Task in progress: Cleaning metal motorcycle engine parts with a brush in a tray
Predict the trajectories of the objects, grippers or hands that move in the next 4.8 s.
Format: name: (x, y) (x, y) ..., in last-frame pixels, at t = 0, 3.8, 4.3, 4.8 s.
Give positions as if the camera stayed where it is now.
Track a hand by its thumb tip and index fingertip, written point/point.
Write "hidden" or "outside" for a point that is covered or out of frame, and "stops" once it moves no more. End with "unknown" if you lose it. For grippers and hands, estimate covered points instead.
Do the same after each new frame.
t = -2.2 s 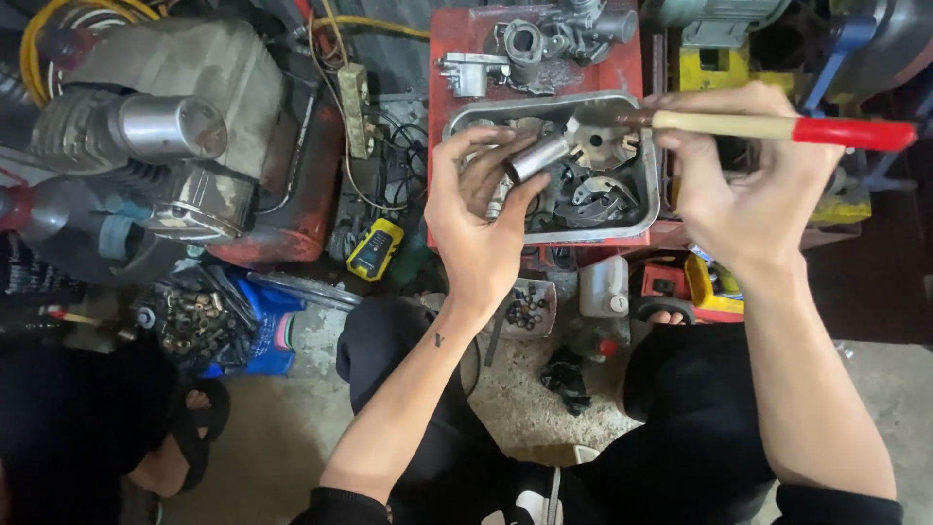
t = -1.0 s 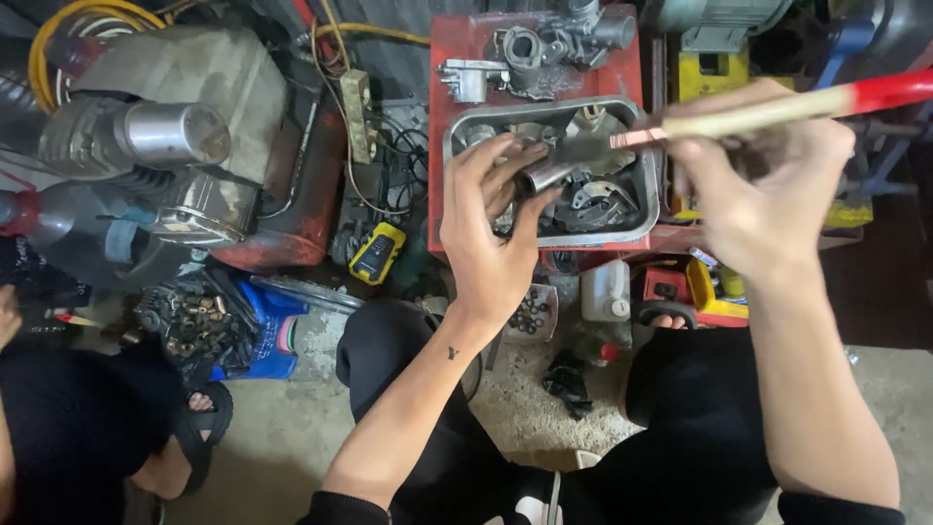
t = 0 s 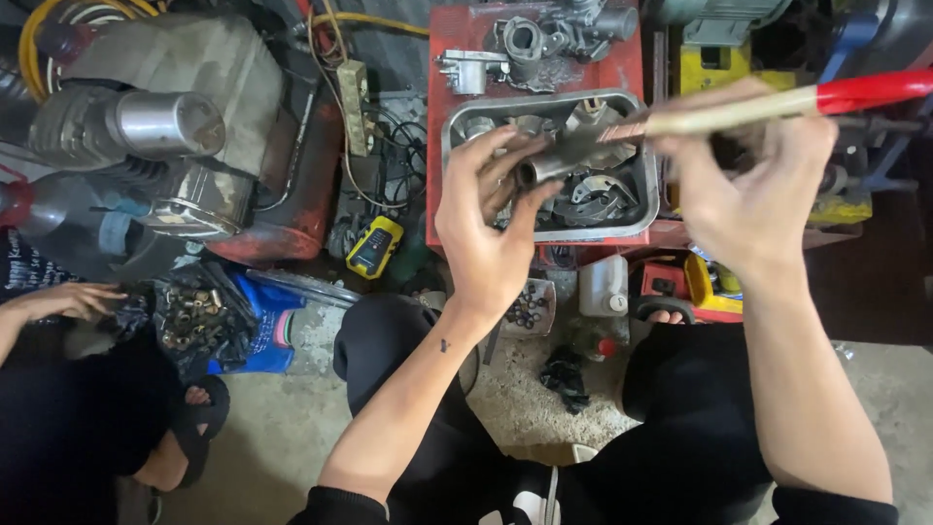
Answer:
paintbrush with red-tipped wooden handle: (744, 112) hidden outside (662, 297)
curved metal clutch shoe: (596, 188) (601, 186) (559, 192) (519, 222)
left hand: (553, 181)/(512, 136) (561, 191)/(583, 180) (554, 218)/(549, 197) (514, 233)/(546, 196)
right hand: (665, 121)/(656, 109) (732, 144)/(731, 172) (861, 263)/(885, 251) (581, 298)/(578, 280)

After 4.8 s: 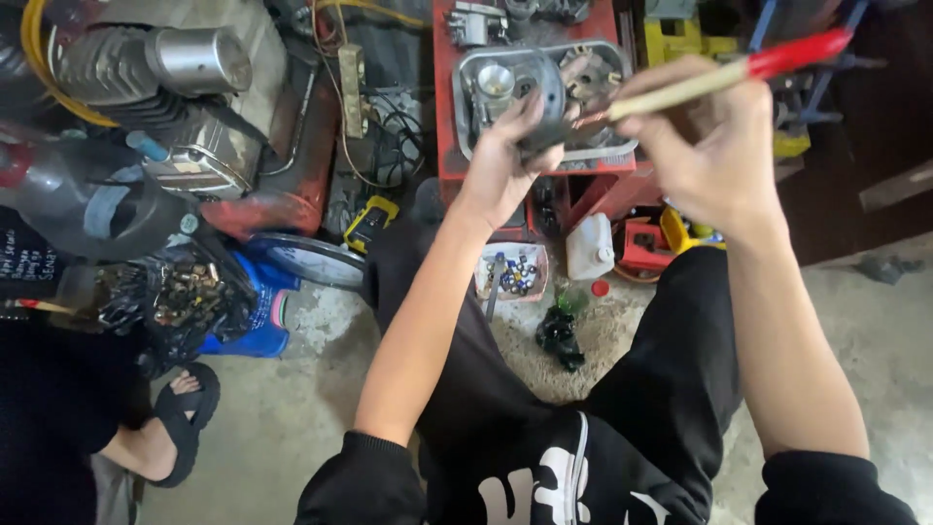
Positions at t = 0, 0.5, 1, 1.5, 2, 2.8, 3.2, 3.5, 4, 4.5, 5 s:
paintbrush with red-tipped wooden handle: (685, 90) (690, 63) (777, 17) (699, 28) (659, 91) (681, 105) (629, 132) (637, 132) (674, 103) (670, 87) (705, 100)
curved metal clutch shoe: (547, 102) (563, 95) (591, 95) (562, 104) (557, 103) (561, 101) (553, 102) (552, 110) (551, 106) (565, 95) (568, 97)
left hand: (545, 105)/(566, 84) (555, 80)/(579, 102) (583, 86)/(608, 92) (556, 86)/(562, 111) (514, 74)/(555, 120) (490, 84)/(555, 75) (508, 96)/(554, 77) (536, 116)/(546, 77) (498, 113)/(539, 76) (529, 64)/(589, 72) (565, 75)/(566, 107)
right hand: (618, 112)/(616, 96) (632, 84)/(621, 78) (722, 19)/(715, 17) (645, 29)/(649, 14) (625, 96)/(606, 94) (623, 108)/(619, 104) (614, 121)/(587, 120) (608, 117)/(586, 126) (621, 109)/(615, 108) (625, 106)/(616, 91) (654, 105)/(643, 102)

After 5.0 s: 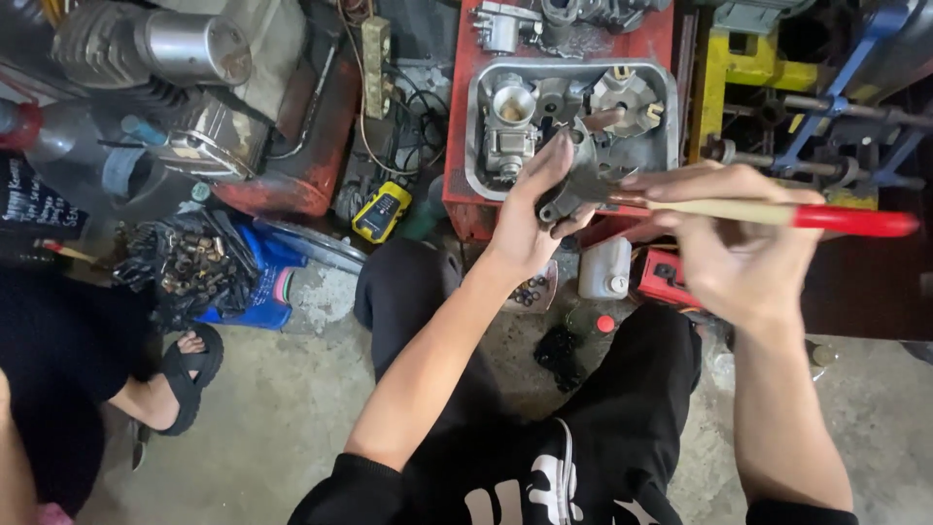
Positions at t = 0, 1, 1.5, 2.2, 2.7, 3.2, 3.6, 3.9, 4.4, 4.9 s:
paintbrush with red-tipped wooden handle: (736, 210) (674, 225) (677, 207) (660, 244) (651, 263) (673, 233) (703, 182) (667, 261) (667, 266) (789, 190)
curved metal clutch shoe: (574, 172) (563, 173) (561, 177) (561, 181) (558, 187) (563, 191) (576, 186) (564, 185) stops
left hand: (573, 150)/(572, 181) (558, 130)/(625, 121) (554, 132)/(555, 216) (555, 132)/(614, 140) (552, 134)/(620, 139) (546, 149)/(624, 155) (574, 142)/(568, 234) (563, 137)/(629, 142) (560, 139)/(625, 140) (567, 139)/(557, 222)
right hand: (675, 198)/(660, 197) (626, 221)/(602, 218) (634, 178)/(615, 186) (625, 226)/(590, 233) (617, 235)/(580, 252) (626, 200)/(610, 206) (657, 161)/(641, 155) (625, 237)/(597, 252) (633, 242)/(598, 254) (732, 152)/(751, 160)

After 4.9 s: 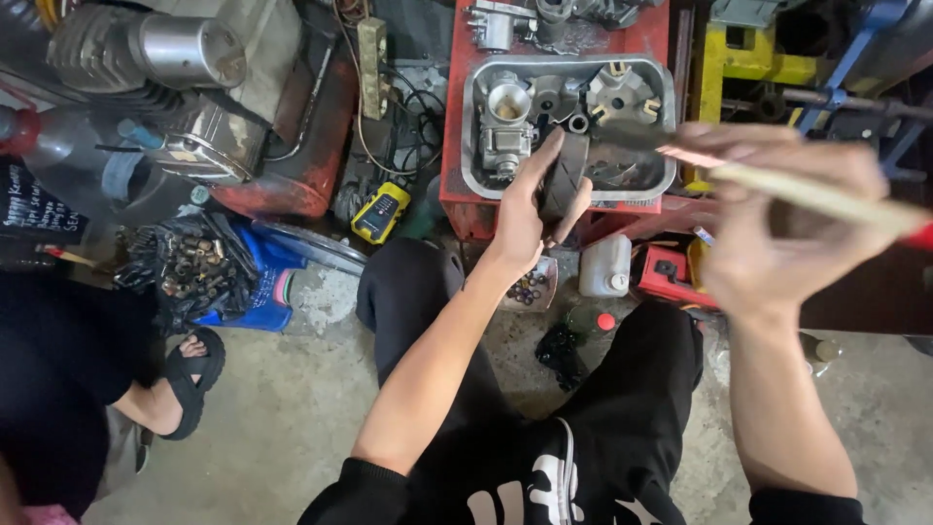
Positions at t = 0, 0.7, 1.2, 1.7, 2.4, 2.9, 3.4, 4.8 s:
paintbrush with red-tipped wooden handle: (787, 184) (778, 131) (768, 183) (772, 142) (756, 136) (743, 168) (711, 133) (734, 148)
curved metal clutch shoe: (564, 178) (573, 199) (570, 194) (566, 181) (565, 180) (574, 182) (571, 177) (571, 187)
left hand: (562, 135)/(553, 220) (565, 163)/(585, 239) (568, 148)/(585, 227) (555, 145)/(587, 211) (565, 148)/(578, 220) (575, 141)/(590, 197) (571, 138)/(611, 165) (564, 143)/(628, 135)
right hand: (729, 146)/(748, 154) (724, 117)/(739, 99) (706, 144)/(724, 164) (711, 123)/(709, 112) (693, 119)/(696, 109) (657, 177)/(652, 173) (679, 124)/(657, 120) (693, 143)/(675, 116)

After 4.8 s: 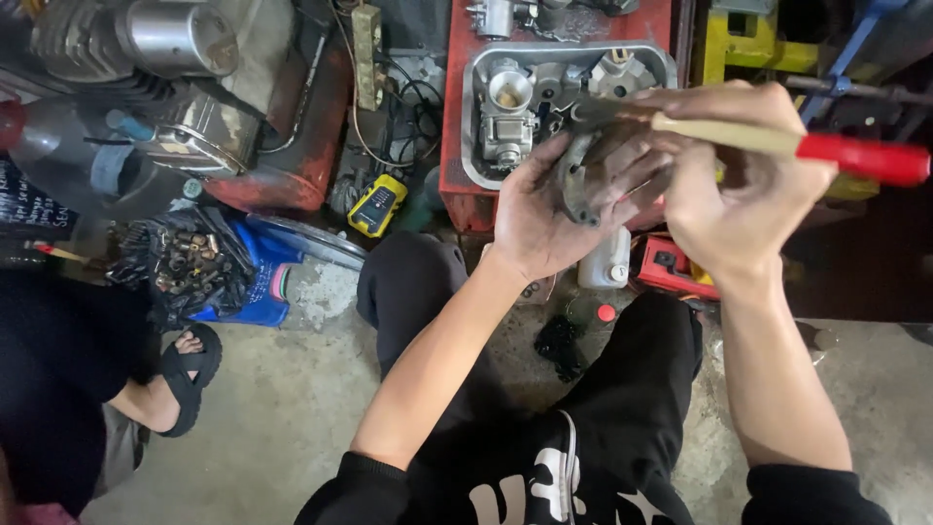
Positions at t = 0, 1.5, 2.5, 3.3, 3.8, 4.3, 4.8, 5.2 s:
paintbrush with red-tipped wooden handle: (744, 136) (765, 158) (732, 123) (719, 161) (775, 164) (745, 195) (720, 175) (729, 141)
curved metal clutch shoe: (574, 178) (588, 177) (588, 176) (568, 164) (567, 159) (565, 152) (571, 160) (579, 165)
left hand: (567, 133)/(632, 124) (580, 129)/(669, 124) (577, 133)/(644, 124) (553, 119)/(637, 111) (555, 112)/(628, 91) (554, 140)/(576, 104) (549, 117)/(634, 108) (558, 136)/(592, 143)
right hand: (700, 132)/(683, 103) (670, 159)/(658, 172) (705, 130)/(675, 106) (676, 156)/(643, 150) (687, 132)/(695, 137) (658, 187)/(656, 188) (632, 195)/(625, 196) (627, 178)/(629, 173)

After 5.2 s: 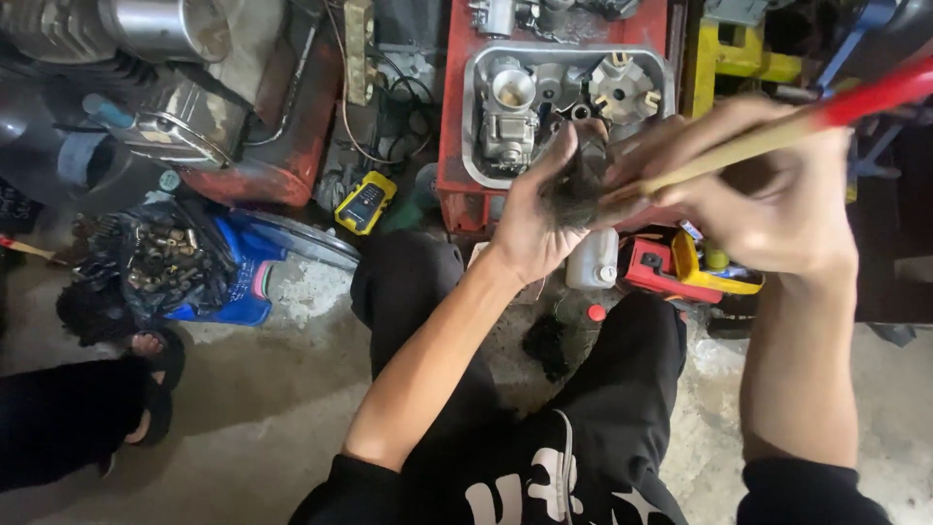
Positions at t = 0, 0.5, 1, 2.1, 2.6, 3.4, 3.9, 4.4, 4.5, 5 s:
paintbrush with red-tipped wooden handle: (751, 143) (734, 123) (855, 124) (821, 310) (855, 346) (817, 353) (790, 347) (843, 238) (834, 186) (659, 128)
curved metal clutch shoe: (586, 165) (585, 168) (600, 183) hidden hidden (615, 145) (615, 145) (615, 145) (615, 145) hidden
round metal plate with center hub: (550, 88) (550, 88) (550, 88) (550, 88) (550, 88) (553, 84) (555, 83) (558, 58) (537, 99) (545, 125)
left hand: (571, 135)/(603, 143) (577, 130)/(614, 144) (599, 144)/(637, 156) (618, 144)/(647, 121) (628, 146)/(638, 145) (528, 77)/(539, 62) (535, 58)/(557, 17) (551, 51)/(552, 22) (528, 81)/(550, 73) (528, 68)/(576, 77)
right hand: (647, 177)/(649, 172) (666, 138)/(659, 134) (800, 103)/(827, 101) (785, 304)/(784, 300) (817, 337)/(817, 332) (771, 347)/(775, 338) (748, 346)/(754, 333) (801, 221)/(815, 231) (782, 171)/(799, 170) (606, 160)/(596, 148)

